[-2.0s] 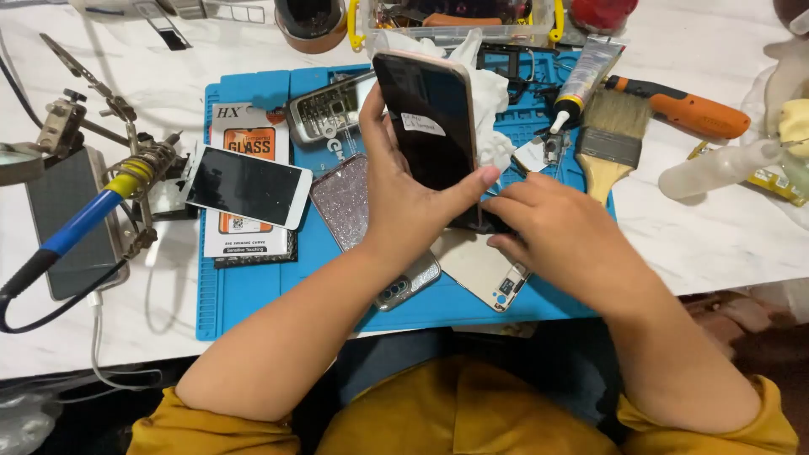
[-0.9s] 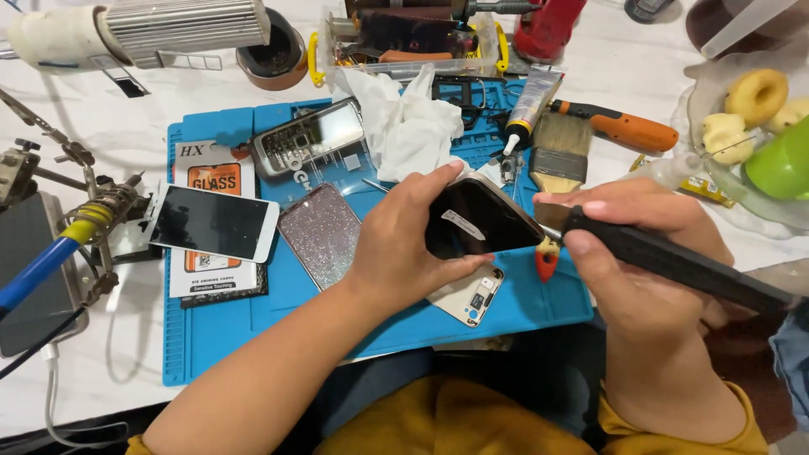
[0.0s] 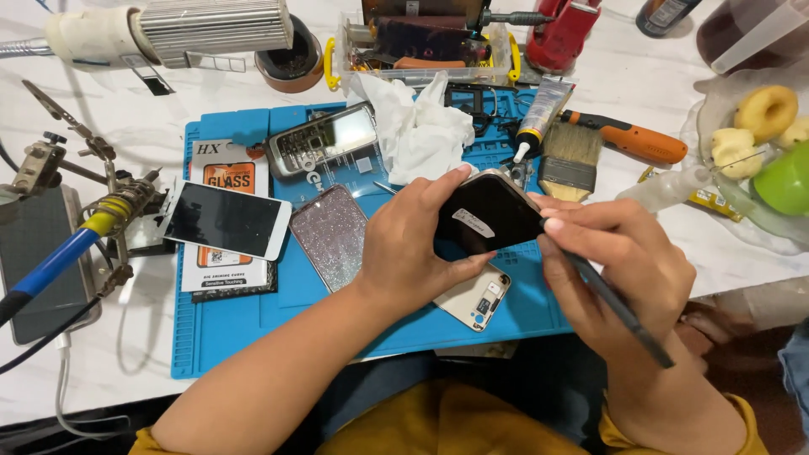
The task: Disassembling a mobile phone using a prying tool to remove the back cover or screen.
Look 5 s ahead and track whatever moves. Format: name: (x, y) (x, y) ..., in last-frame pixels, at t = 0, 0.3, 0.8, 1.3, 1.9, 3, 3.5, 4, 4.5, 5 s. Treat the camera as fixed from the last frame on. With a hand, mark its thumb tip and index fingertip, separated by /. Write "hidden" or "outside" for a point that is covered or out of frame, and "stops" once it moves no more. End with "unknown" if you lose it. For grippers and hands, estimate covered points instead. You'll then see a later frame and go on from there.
black smartphone with white sticker: (487, 217) (488, 222) (484, 219) (494, 222) (490, 221) (488, 226) (486, 255) (489, 241) (485, 223) (479, 215)
black-handled prying tool: (609, 297) (652, 243) (541, 308) (655, 250) (675, 267) (676, 264) (663, 326) (665, 282) (668, 256) (665, 276)
left hand: (486, 246)/(461, 173) (488, 246)/(466, 175) (494, 247)/(461, 174) (493, 250)/(473, 179) (493, 250)/(465, 174) (496, 253)/(465, 181) (492, 274)/(468, 207) (498, 271)/(466, 194) (503, 278)/(458, 175) (502, 271)/(450, 169)
right hand: (545, 237)/(552, 229) (572, 224)/(590, 208) (532, 227)/(518, 240) (568, 223)/(579, 212) (573, 233)/(589, 221) (572, 232)/(589, 217) (570, 292)/(587, 276) (577, 251)/(601, 241) (594, 235)/(616, 215) (587, 236)/(611, 227)

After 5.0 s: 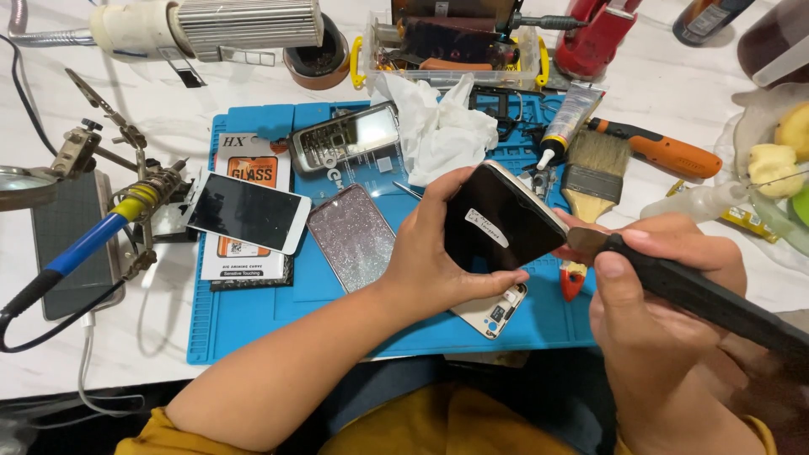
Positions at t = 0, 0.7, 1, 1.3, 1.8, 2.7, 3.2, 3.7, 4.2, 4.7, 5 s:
black smartphone with white sticker: (501, 221) (490, 213) (478, 208) (481, 211) (463, 238) (439, 239) (438, 243) (449, 239) stops
black-handled prying tool: (695, 296) (614, 284) (585, 286) (604, 277) (592, 291) (551, 322) hidden hidden hidden (778, 243) outside
left hand: (521, 280)/(473, 173) (518, 267)/(462, 188) (515, 255)/(450, 184) (520, 261)/(458, 188) (493, 245)/(443, 171) (482, 248)/(413, 196) (486, 271)/(424, 206) (493, 266)/(430, 204) (499, 268)/(435, 201) stops
right hand: (613, 249)/(639, 241) (568, 237)/(607, 240) (539, 243)/(573, 244) (553, 240)/(583, 237) (532, 254)/(568, 245) (495, 263)/(522, 264) (578, 413)/(543, 405) outside/(523, 447) (619, 389)/(621, 402) (789, 234)/(773, 202) outside

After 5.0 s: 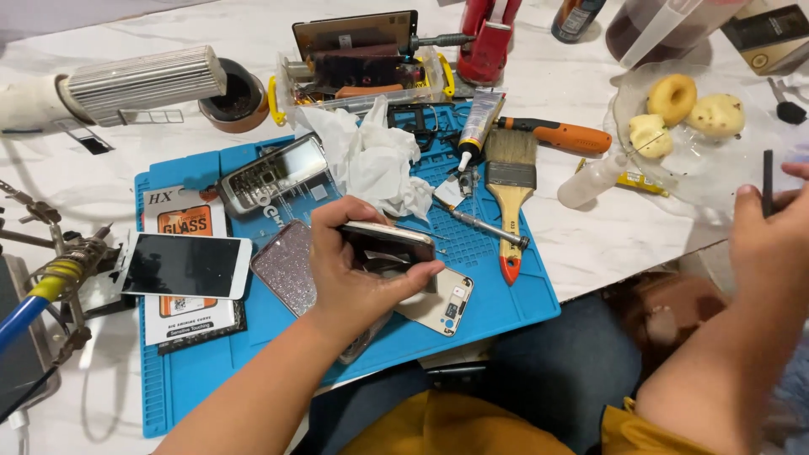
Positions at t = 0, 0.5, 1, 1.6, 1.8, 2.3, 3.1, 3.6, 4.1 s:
black smartphone with white sticker: (389, 249) (384, 251) (388, 252) (389, 252) (389, 252) (393, 253) (411, 262) stops
black-handled prying tool: (767, 183) (686, 32) (772, 11) outside outside (808, 187) (611, 280) (565, 289) (521, 317)
clear pitcher with pink lid: (666, 25) (686, 4) (707, 12) (792, 130) (792, 142) (792, 129) (646, 175) hidden hidden
left hand: (434, 268)/(368, 217) (431, 271)/(366, 219) (432, 269)/(366, 218) (435, 269)/(368, 221) (435, 269)/(368, 222) (439, 269)/(373, 220) (449, 287)/(389, 235) (449, 288)/(395, 233) (443, 284)/(392, 235)
right hand: (748, 188)/(771, 174) (665, 17)/(671, 26) outside outside/(806, 169) (792, 186)/outside (753, 165)/(777, 166) (689, 328)/(620, 215) (520, 275)/(532, 258) (481, 308)/(485, 290)

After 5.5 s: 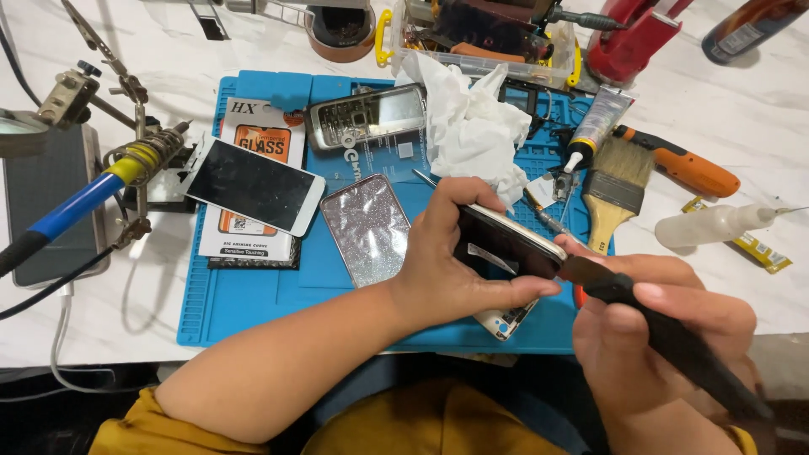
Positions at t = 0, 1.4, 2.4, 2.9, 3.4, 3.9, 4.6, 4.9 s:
black smartphone with white sticker: (506, 246) (502, 250) (516, 256) (490, 232) (488, 234) (488, 233) (477, 226) (478, 230)
black-handled prying tool: (667, 335) (593, 350) (724, 365) (663, 305) (618, 294) (610, 296) (562, 320) (607, 279)
left hand: (544, 291)/(492, 208) (539, 272)/(479, 205) (550, 297)/(499, 217) (525, 224)/(464, 170) (519, 213)/(461, 167) (524, 217)/(462, 168) (510, 206)/(448, 167) (512, 211)/(450, 164)
right hand: (628, 311)/(658, 295) (564, 306)/(593, 304) (681, 309)/(687, 294) (711, 311)/(593, 240) (561, 254)/(584, 241) (557, 256)/(579, 244) (525, 259)/(538, 260) (554, 247)/(566, 240)

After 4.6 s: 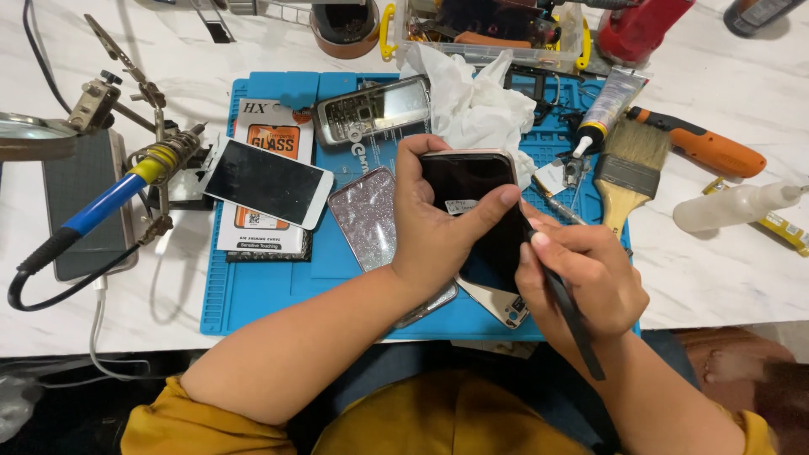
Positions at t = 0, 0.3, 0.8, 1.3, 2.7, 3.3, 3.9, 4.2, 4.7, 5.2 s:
black smartphone with white sticker: (478, 212) (479, 216) (471, 213) (467, 210) (473, 202) (472, 209) stops
black-handled prying tool: (565, 303) (613, 261) (583, 303) (581, 285) (628, 264) (606, 285) (591, 280) (539, 310) (518, 305) (581, 279)
left hand: (510, 191)/(449, 154) (512, 196)/(450, 151) (501, 178)/(438, 145) (496, 175)/(433, 144) (485, 167)/(442, 136) (504, 182)/(441, 144) (505, 185)/(437, 145) (502, 184)/(433, 149) (496, 177)/(426, 148) (505, 183)/(431, 146)
right hand: (527, 244)/(541, 244) (557, 231)/(571, 224) (541, 264)/(557, 253) (534, 248)/(554, 242) (582, 224)/(566, 208) (550, 240)/(564, 232) (533, 238)/(550, 232) (513, 249)/(519, 252) (505, 241)/(506, 246) (526, 236)/(542, 236)

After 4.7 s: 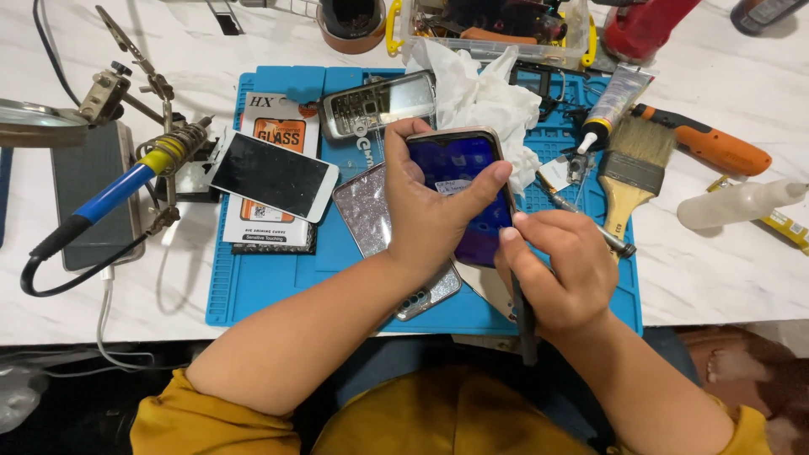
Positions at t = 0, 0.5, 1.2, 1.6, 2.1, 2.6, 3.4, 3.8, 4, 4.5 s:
black smartphone with white sticker: (468, 195) (471, 198) (459, 188) (453, 185) (460, 182) (450, 181) (445, 170) stops
black-handled prying tool: (522, 297) (585, 271) (589, 269) (528, 301) (585, 254) (535, 311) (526, 304) (592, 241) (596, 250) (585, 259)
left hand: (502, 170)/(432, 140) (511, 175)/(437, 138) (491, 153)/(420, 126) (488, 152)/(415, 126) (485, 146)/(415, 123) (481, 145)/(411, 122) (466, 133)/(397, 118) (459, 126)/(395, 116) (464, 119)/(399, 114) (463, 117)/(401, 112)
right hand: (510, 233)/(510, 238) (530, 229)/(546, 228) (529, 233)/(546, 230) (506, 239)/(512, 242) (527, 224)/(540, 221) (511, 253)/(516, 259) (508, 244)/(514, 251) (532, 223)/(543, 218) (539, 220)/(549, 214) (528, 229)/(543, 221)

